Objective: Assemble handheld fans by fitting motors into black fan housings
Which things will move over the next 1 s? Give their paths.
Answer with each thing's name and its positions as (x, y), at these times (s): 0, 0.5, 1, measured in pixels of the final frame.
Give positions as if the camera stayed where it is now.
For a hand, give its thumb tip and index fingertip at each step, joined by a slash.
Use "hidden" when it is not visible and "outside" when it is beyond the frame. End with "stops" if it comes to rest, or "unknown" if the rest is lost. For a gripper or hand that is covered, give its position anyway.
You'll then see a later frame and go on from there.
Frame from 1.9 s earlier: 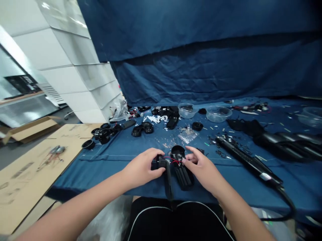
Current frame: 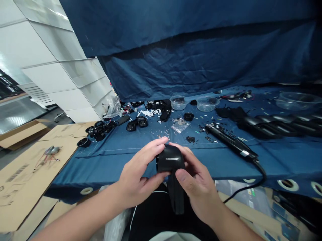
black fan body shell with battery compartment: (177, 177) (182, 169) (249, 184)
black fan body cover half: (172, 167) (176, 163) (238, 175)
left hand: (165, 171)/(166, 144) (169, 162)/(173, 144) (223, 176)/(242, 155)
right hand: (174, 168)/(166, 147) (172, 181)/(171, 144) unknown

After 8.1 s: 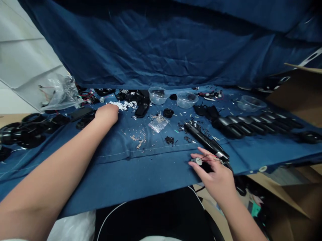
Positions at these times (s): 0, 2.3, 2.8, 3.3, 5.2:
small silver motor with wires: (199, 161) hidden (173, 177) (169, 178) hidden
left hand: (120, 117)/(116, 113) (167, 185)/(166, 185) (169, 183)/(169, 172) (164, 183)/(163, 172) unknown

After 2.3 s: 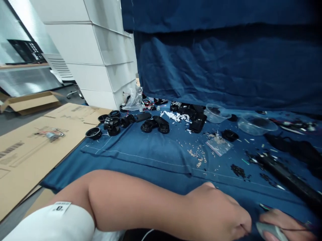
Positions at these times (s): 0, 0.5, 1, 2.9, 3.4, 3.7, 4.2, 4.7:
small silver motor with wires: hidden (258, 227) (255, 225) hidden hidden hidden outside hidden
round black fan housing: (111, 123) (111, 123) (111, 123) (111, 123) (111, 123) (109, 119) (104, 112) hidden
left hand: (251, 234)/(245, 233) (251, 233)/(247, 214) (241, 228)/(238, 210) unknown

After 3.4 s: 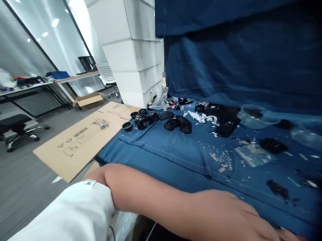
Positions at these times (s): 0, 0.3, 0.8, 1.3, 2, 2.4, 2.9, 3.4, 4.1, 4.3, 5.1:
round black fan housing: (141, 119) (140, 116) (136, 109) hidden hidden hidden hidden hidden hidden hidden (202, 179)
left hand: outside (156, 115)/(153, 112) (142, 104)/(139, 102) unknown

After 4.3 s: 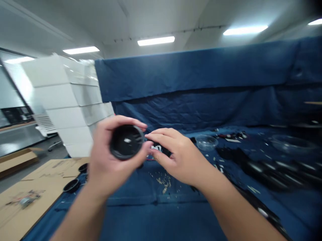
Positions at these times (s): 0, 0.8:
round black fan housing: (127, 141) (154, 211)
black corded electric screwdriver: (254, 201) (248, 193)
left hand: (151, 142)/(135, 122) (159, 228)/(162, 198)
right hand: (155, 147)/(148, 144) (240, 197)/(245, 186)

